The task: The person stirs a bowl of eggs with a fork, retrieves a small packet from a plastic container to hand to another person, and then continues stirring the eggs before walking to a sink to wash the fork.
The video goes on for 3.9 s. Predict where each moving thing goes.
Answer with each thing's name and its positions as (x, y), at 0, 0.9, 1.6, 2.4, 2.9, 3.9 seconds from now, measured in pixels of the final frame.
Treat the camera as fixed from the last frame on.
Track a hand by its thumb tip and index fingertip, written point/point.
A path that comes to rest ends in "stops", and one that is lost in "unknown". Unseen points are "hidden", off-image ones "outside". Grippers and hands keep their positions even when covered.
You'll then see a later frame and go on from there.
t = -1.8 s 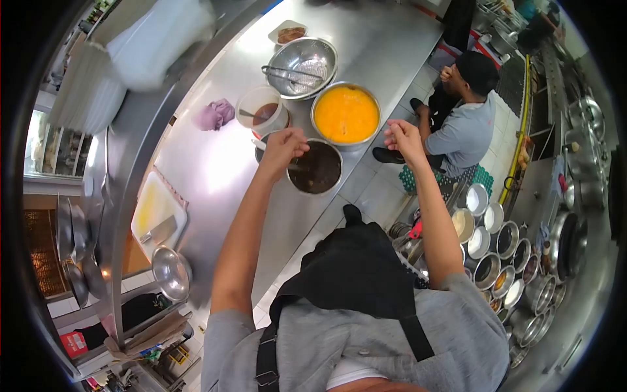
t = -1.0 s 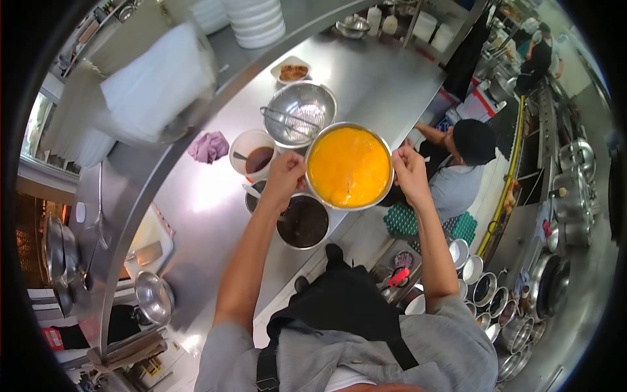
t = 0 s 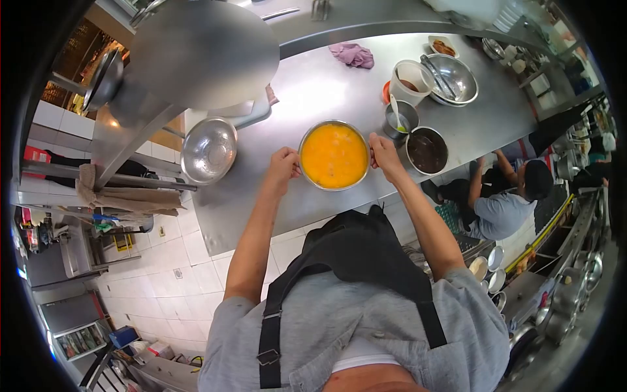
metal fork: hidden hidden (327, 198) (348, 149) (350, 152) (341, 162)
left hand: (298, 157)/(300, 156) (280, 206)/(281, 196) (336, 205)/(341, 205) (221, 227)/(210, 225) stops
right hand: (372, 134)/(370, 150) (324, 12)/(314, 9) (346, 211)/(341, 202) (354, 146)/(361, 147) (353, 151)/(361, 153) (346, 163)/(356, 164)

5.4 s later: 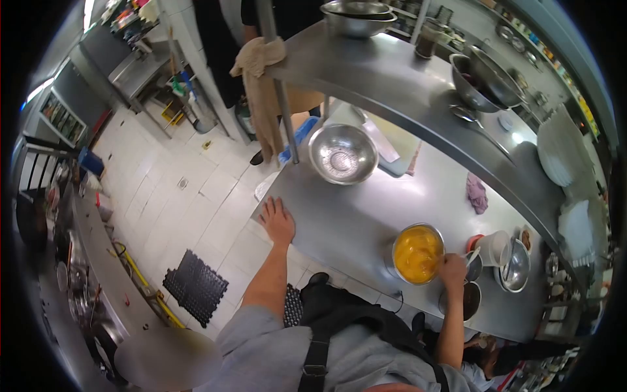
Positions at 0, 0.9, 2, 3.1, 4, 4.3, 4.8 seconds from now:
metal fork: (433, 261) (429, 248) (422, 272) (429, 261) (440, 260) (443, 268) (440, 274)
right hand: (442, 256)/(444, 262) (438, 249)/(443, 252) (426, 272)/(432, 275) (438, 259)/(440, 266) (449, 267)/(451, 273) (453, 287)/(455, 292) (442, 292)/(445, 284)

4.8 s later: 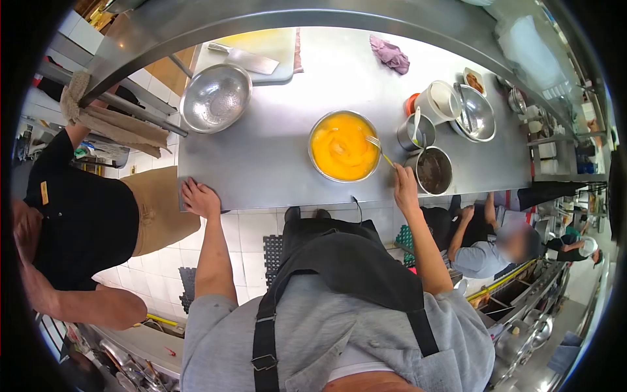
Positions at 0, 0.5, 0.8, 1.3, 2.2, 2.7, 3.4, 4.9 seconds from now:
orange plastic lid: hidden hidden hidden hidden hidden hidden (245, 205) (214, 217)
left hand: (199, 185)/(189, 179) (198, 185)/(189, 179) (198, 184)/(188, 178) (199, 184)/(189, 178) (197, 185)/(185, 180) (229, 179)/(234, 175) (234, 200)/(236, 196) (209, 261)/(205, 243)
right hand: (397, 174)/(397, 164) (404, 170)/(401, 163) (396, 173)/(395, 165) (394, 171)/(391, 161) (396, 187)/(405, 167) (380, 255)/(385, 244) (363, 283)/(366, 277) (329, 238)/(327, 234)

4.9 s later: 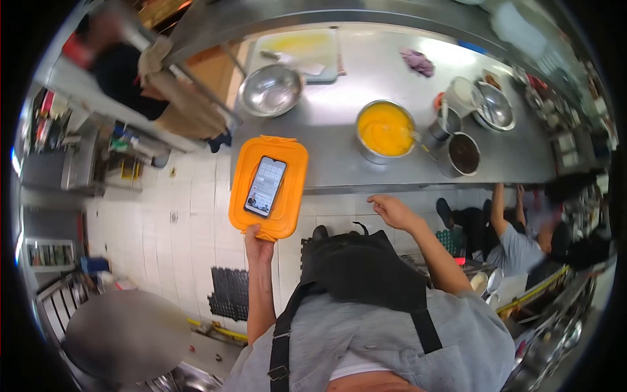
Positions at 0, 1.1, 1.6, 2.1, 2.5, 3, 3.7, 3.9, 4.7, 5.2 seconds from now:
orange plastic lid: (268, 187) (295, 141) (295, 141) (298, 141) (295, 135) (339, 74) (388, 85) stops
clear plastic container: (268, 192) (299, 145) (298, 146) (296, 146) (290, 138) (293, 137) (292, 132) (291, 133) (295, 136) (293, 138)
smartphone: (265, 186) (296, 134) (295, 135) (295, 135) (297, 131) (343, 65) (390, 82) (391, 88) stops
left hand: (259, 226)/(256, 211) (267, 179)/(275, 173) (244, 174)/(241, 173) (260, 149)/(256, 151) (259, 138)/(256, 139) (302, 66)/(304, 65) (293, 153)/(271, 130) (297, 154)/(275, 130) (299, 161)/(290, 138) (300, 161)/(292, 135)
right hand: (375, 207)/(373, 205) (414, 64)/(417, 62) (397, 59)/(397, 52) (315, 97)/(320, 105) (331, 127)/(334, 121) (381, 78)/(381, 73) (411, 87)/(409, 84) (414, 91)/(416, 93) (286, 133)/(291, 133) (290, 136)/(294, 132)

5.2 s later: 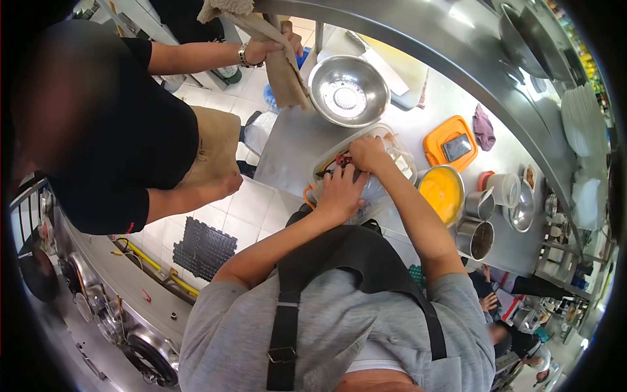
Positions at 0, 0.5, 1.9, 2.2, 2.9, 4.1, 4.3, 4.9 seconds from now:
orange plastic lid: (451, 145) (451, 145) (451, 145) (451, 145) (451, 145) (451, 145) (451, 145) (436, 144)
clear plastic container: (366, 176) (368, 173) (371, 168) (375, 168) (355, 169) stops
smartphone: (457, 147) (457, 147) (457, 147) (457, 147) (457, 147) (457, 147) (457, 147) (441, 140)
small red packet: (344, 160) (347, 151) (208, 122) (227, 94) (245, 259) hidden hidden hidden
left hand: (361, 201)/(366, 172) (357, 196)/(360, 166) (351, 186)/(349, 154) (352, 178)/(350, 151) (337, 187)/(336, 166) (366, 243)/(369, 219) (435, 187)/(435, 175) (430, 135)/(414, 130)
right hand: (354, 159)/(358, 154) (356, 157)/(356, 153) (220, 133)/(222, 136) (227, 118)/(227, 127) (477, 156)/(482, 156) (484, 152)/(488, 146) (479, 150)/(481, 143) (464, 140)/(462, 141)

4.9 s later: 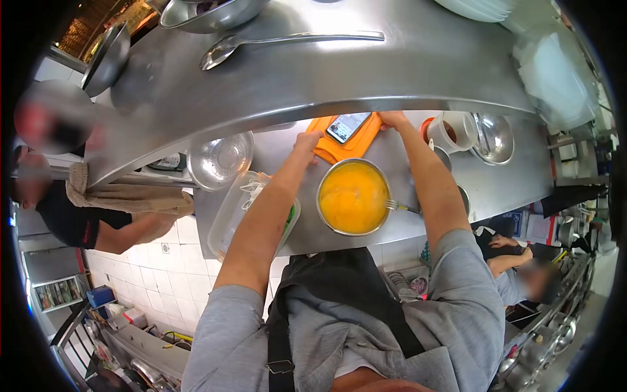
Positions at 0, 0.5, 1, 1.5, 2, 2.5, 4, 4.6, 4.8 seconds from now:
orange plastic lid: (344, 134) (330, 124) (268, 195) (247, 233) (248, 229) (249, 228) (247, 306) (260, 252) hidden
clear plastic container: (253, 216) (253, 216) (253, 216) (253, 216) (257, 224) (257, 223) (257, 304) (265, 251) hidden
smartphone: (348, 125) (330, 116) (271, 185) (255, 223) (258, 215) (254, 218) (254, 303) (259, 244) hidden
left hand: (323, 133)/(311, 137) (303, 117)/(297, 114) (220, 223)/(213, 209) (211, 256)/(204, 248) (213, 246)/(212, 249) (227, 263)/(227, 254) (244, 329)/(244, 323) (261, 257)/(259, 252) (256, 234)/(258, 231)
right hand: (376, 106)/(378, 108) (368, 95)/(367, 98) (319, 161)/(323, 153) (287, 197)/(294, 188) (281, 194)/(293, 189) (269, 187)/(276, 184) (257, 283)/(258, 274) (356, 304)/(359, 302) (380, 306)/(383, 303)

